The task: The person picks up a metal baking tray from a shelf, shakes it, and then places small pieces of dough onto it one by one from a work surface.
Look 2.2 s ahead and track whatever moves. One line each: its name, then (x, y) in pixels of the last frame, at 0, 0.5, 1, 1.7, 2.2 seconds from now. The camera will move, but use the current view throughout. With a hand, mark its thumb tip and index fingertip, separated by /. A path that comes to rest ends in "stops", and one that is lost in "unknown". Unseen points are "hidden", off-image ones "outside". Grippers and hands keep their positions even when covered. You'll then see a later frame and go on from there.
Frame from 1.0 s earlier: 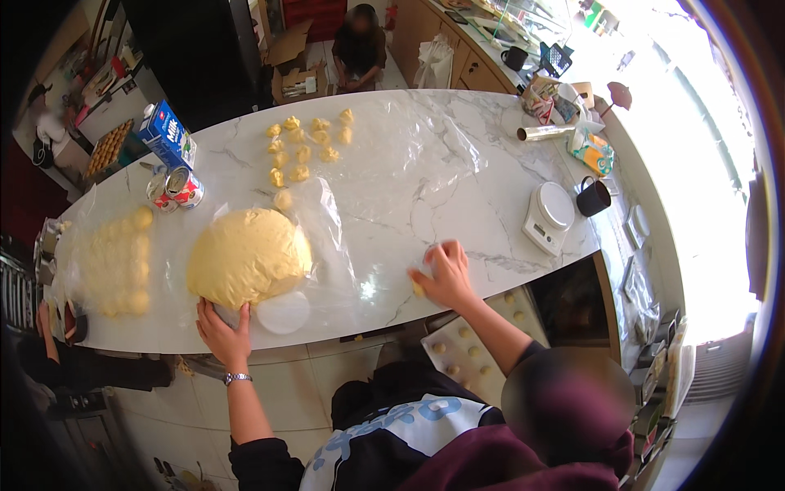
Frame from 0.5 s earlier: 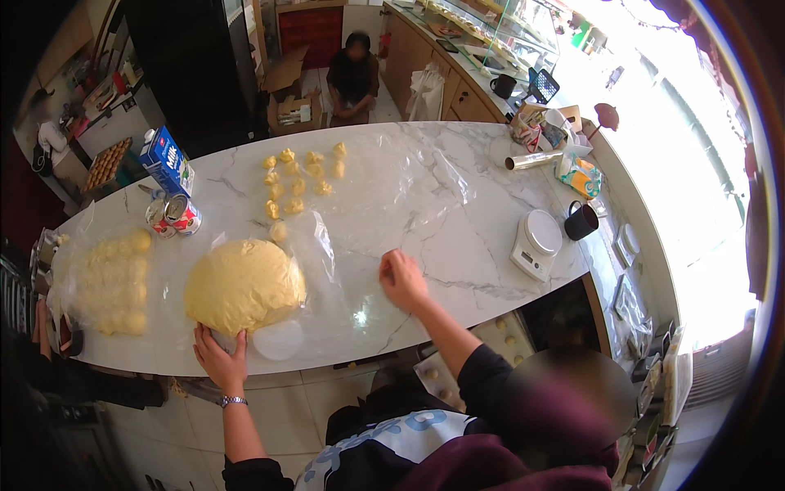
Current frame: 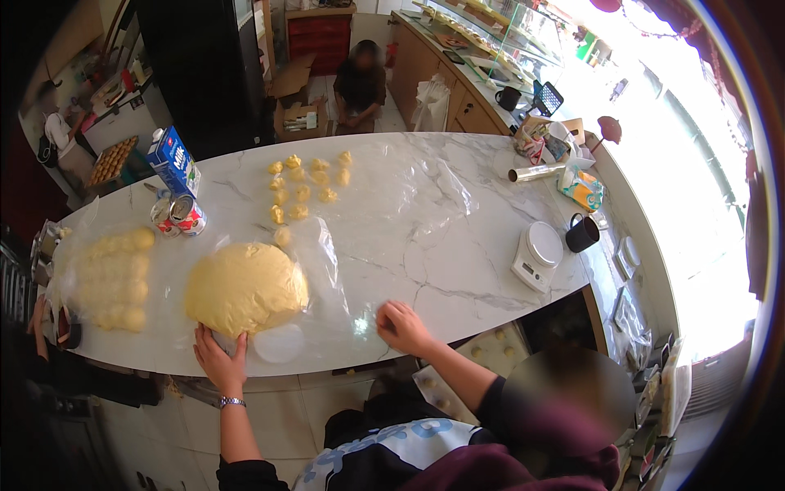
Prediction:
small dough ball: hidden hidden hidden (407, 305) (494, 422)
left hand: (243, 337)/(207, 324) (241, 336)/(204, 323) (244, 335)/(207, 321) (231, 333)/(199, 321) (209, 321)/(183, 313)
right hand: (386, 316)/(389, 311) (413, 309)/(417, 304) (408, 284)/(411, 280) (405, 317)/(414, 287) (491, 421)/(495, 415)

